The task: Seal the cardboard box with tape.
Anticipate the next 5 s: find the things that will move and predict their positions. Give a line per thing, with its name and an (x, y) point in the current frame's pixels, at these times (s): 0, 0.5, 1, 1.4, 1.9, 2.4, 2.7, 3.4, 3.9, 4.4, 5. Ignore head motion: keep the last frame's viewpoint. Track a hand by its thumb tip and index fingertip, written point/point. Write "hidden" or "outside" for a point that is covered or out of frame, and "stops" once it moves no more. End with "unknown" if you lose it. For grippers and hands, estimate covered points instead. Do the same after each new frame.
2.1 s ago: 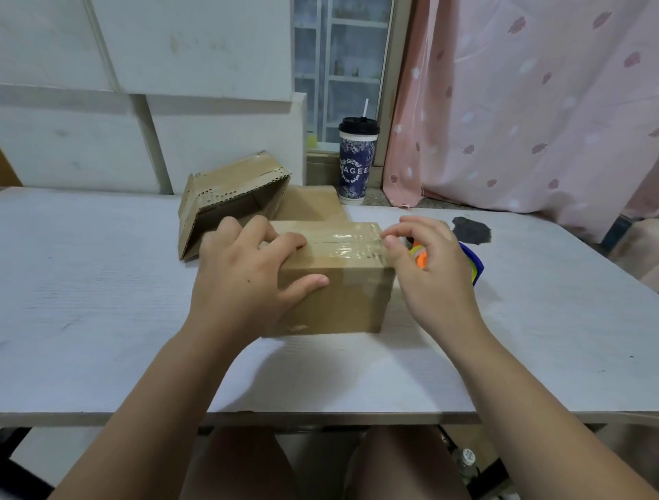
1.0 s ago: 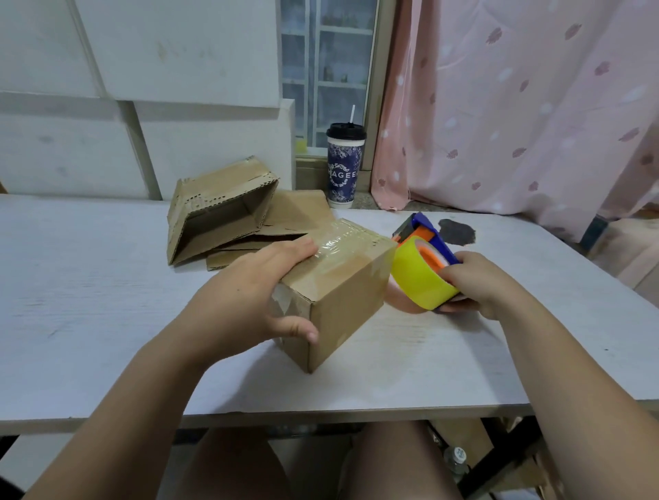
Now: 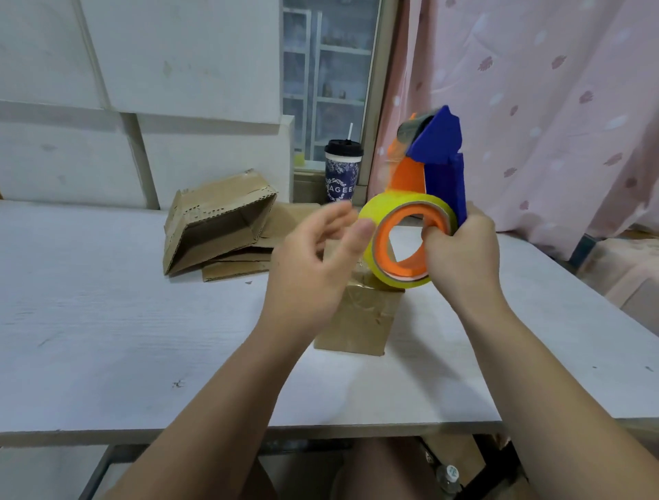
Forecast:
blue and orange tape dispenser with yellow roll: (417, 206) (400, 214) (393, 211) (391, 210) (375, 215) (375, 213) (369, 217) (358, 221) (359, 218) stops
left hand: (375, 214)/(357, 198) (324, 207)/(335, 212) (300, 248)/(313, 257) (298, 264)/(310, 273) (299, 284)/(308, 292) (301, 283)/(313, 293) (303, 283)/(310, 289) (303, 285)/(307, 292) (295, 287)/(299, 277) (347, 292)/(314, 242) (330, 284)/(311, 252)
right hand: (421, 219)/(416, 201) (409, 244)/(433, 185) (390, 235)/(416, 196) (390, 232)/(404, 197) (384, 233)/(379, 194) (389, 242)/(379, 202) (388, 248)/(377, 202) (380, 269)/(373, 217) (375, 260)/(375, 219) (368, 256)/(375, 219) (371, 261)/(369, 213)

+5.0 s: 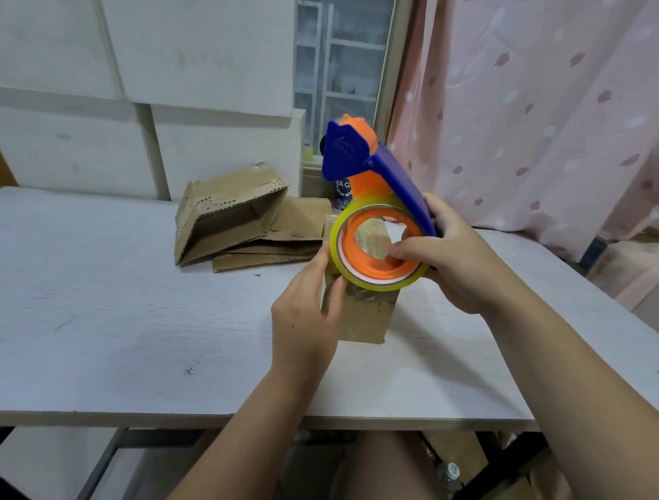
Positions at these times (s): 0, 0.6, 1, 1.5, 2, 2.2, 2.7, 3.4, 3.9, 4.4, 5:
small taped cardboard box: (362, 301) (360, 301) (364, 301) (365, 286) (365, 284) (364, 285) (369, 284) (372, 283) stops
blue and orange tape dispenser with yellow roll: (376, 208) (374, 211) (372, 217) (402, 223) (432, 203) (439, 203) (436, 214) (477, 255) (498, 247) (484, 280) (443, 294)
left hand: (341, 277)/(323, 245) (335, 272)/(332, 250) (342, 276)/(339, 257) (335, 284)/(339, 258) (339, 281)/(341, 258) (339, 282)/(341, 259) (336, 283)/(340, 258) (340, 273)/(345, 259) (354, 268)/(355, 258) (352, 275)/(355, 258) (384, 304)/(362, 249)
right hand: (384, 255)/(382, 207) (388, 248)/(379, 199) (400, 229)/(383, 174) (448, 217)/(415, 181) (432, 245)/(437, 190) (427, 247)/(437, 207) (458, 236)/(446, 196) (493, 285)/(484, 248) (519, 272)/(505, 230) (498, 306)/(493, 273) (457, 319)/(455, 270)

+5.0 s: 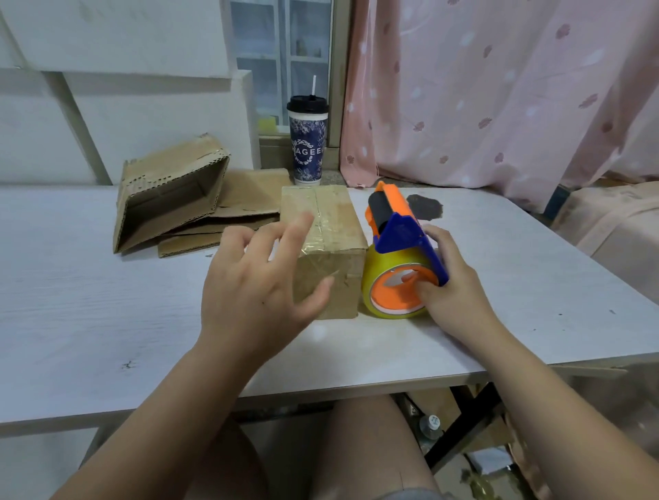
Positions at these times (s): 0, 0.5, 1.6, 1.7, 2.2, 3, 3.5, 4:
small taped cardboard box: (324, 253) (284, 242) (270, 242) (263, 241) (250, 236) (248, 235) (246, 231) (245, 228)
blue and orange tape dispenser with yellow roll: (399, 256) (362, 256) (385, 248) (375, 261) (360, 258) (368, 264) (366, 250) (361, 237)
left hand: (330, 272)/(303, 216) (318, 285)/(297, 247) (296, 262)/(269, 252) (290, 264)/(262, 252) (282, 283)/(249, 257) (282, 277)/(253, 253) (311, 285)/(256, 254) (306, 257)/(285, 220)
right hand: (415, 281)/(409, 230) (364, 275)/(361, 211) (409, 266)/(390, 209) (403, 266)/(375, 217) (387, 228)/(327, 203) (401, 252)/(342, 210) (384, 218)/(327, 216) (358, 201)/(316, 205)

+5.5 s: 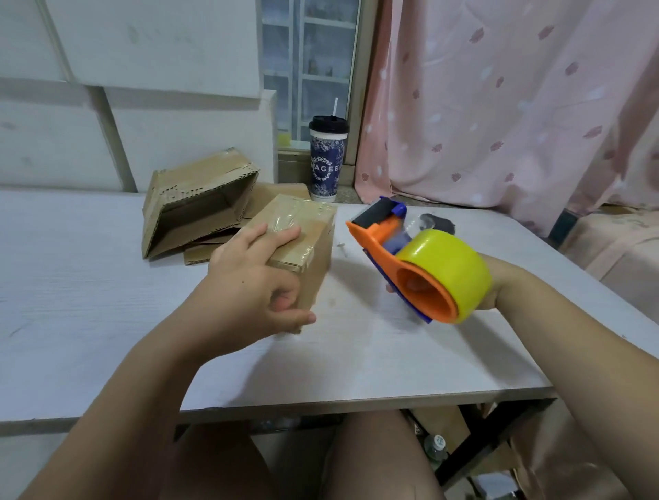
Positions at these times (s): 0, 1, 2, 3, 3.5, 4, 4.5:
small taped cardboard box: (297, 253) (299, 263) (297, 275) (292, 277) stops
blue and orange tape dispenser with yellow roll: (420, 263) (397, 264) stops
left hand: (315, 321)/(273, 315) (312, 316)/(281, 314) (283, 271)/(281, 282) (251, 283)/(265, 260) (265, 279)/(262, 264) (274, 244)/(302, 251) (292, 286)/(302, 264)
right hand: (414, 278)/(401, 275) (363, 232)/(346, 213) (335, 270)/(321, 265) (337, 281)/(324, 267) (328, 281)/(323, 265) (312, 246)/(292, 255) (303, 282)/(294, 247)

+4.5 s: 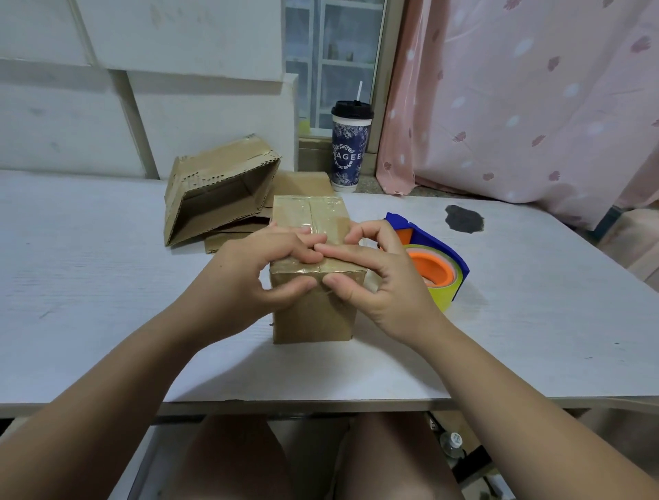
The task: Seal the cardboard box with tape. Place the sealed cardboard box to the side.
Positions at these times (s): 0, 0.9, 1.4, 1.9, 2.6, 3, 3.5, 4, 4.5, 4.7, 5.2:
small taped cardboard box: (314, 270) (314, 272) (311, 268) (288, 241) (283, 283) (281, 288) (281, 272) (302, 214) (408, 120) (417, 140) (405, 170)
left hand: (316, 280)/(327, 257) (298, 269)/(322, 250) (293, 274)/(316, 255) (219, 251)/(188, 193) (151, 242)/(230, 250) (245, 259)/(279, 247) (216, 227)/(210, 188) (241, 227)/(234, 183) (357, 139)/(345, 107) (375, 170)/(384, 135) (370, 197)/(380, 180)
right hand: (327, 276)/(318, 239) (353, 267)/(331, 249) (313, 258)/(319, 231) (315, 332)/(289, 234) (389, 213)/(340, 250) (319, 260)/(294, 240) (332, 210)/(349, 211) (350, 237)/(356, 206) (444, 136)/(449, 112) (449, 154)/(450, 139) (424, 193)/(429, 179)

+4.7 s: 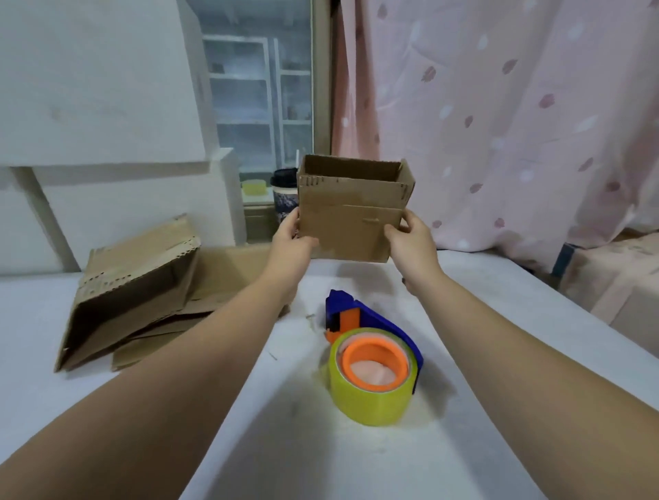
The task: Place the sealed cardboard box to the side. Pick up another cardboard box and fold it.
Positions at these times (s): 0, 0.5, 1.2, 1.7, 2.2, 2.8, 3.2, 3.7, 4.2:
small taped cardboard box: (352, 210) (351, 234) (341, 240) stops
worn cardboard box with perforated flaps: (129, 289) (129, 289) (129, 289) (168, 263) (153, 274) (206, 279) (251, 302) (219, 362) (225, 355)
left hand: (313, 245)/(317, 207) (319, 267)/(328, 246) (260, 230)/(265, 188) (137, 300)/(112, 234) (47, 309)/(64, 276) (104, 362)/(96, 298) (140, 470)/(124, 338) (24, 378)/(84, 301) (95, 327)/(99, 299)
right hand: (389, 220)/(388, 203) (376, 255)/(379, 239) (320, 220)/(308, 218) (190, 270)/(188, 251) (161, 270)/(203, 240) (221, 238)/(273, 239) (258, 277)/(293, 223) (208, 408)/(218, 273) (235, 333)/(251, 277)

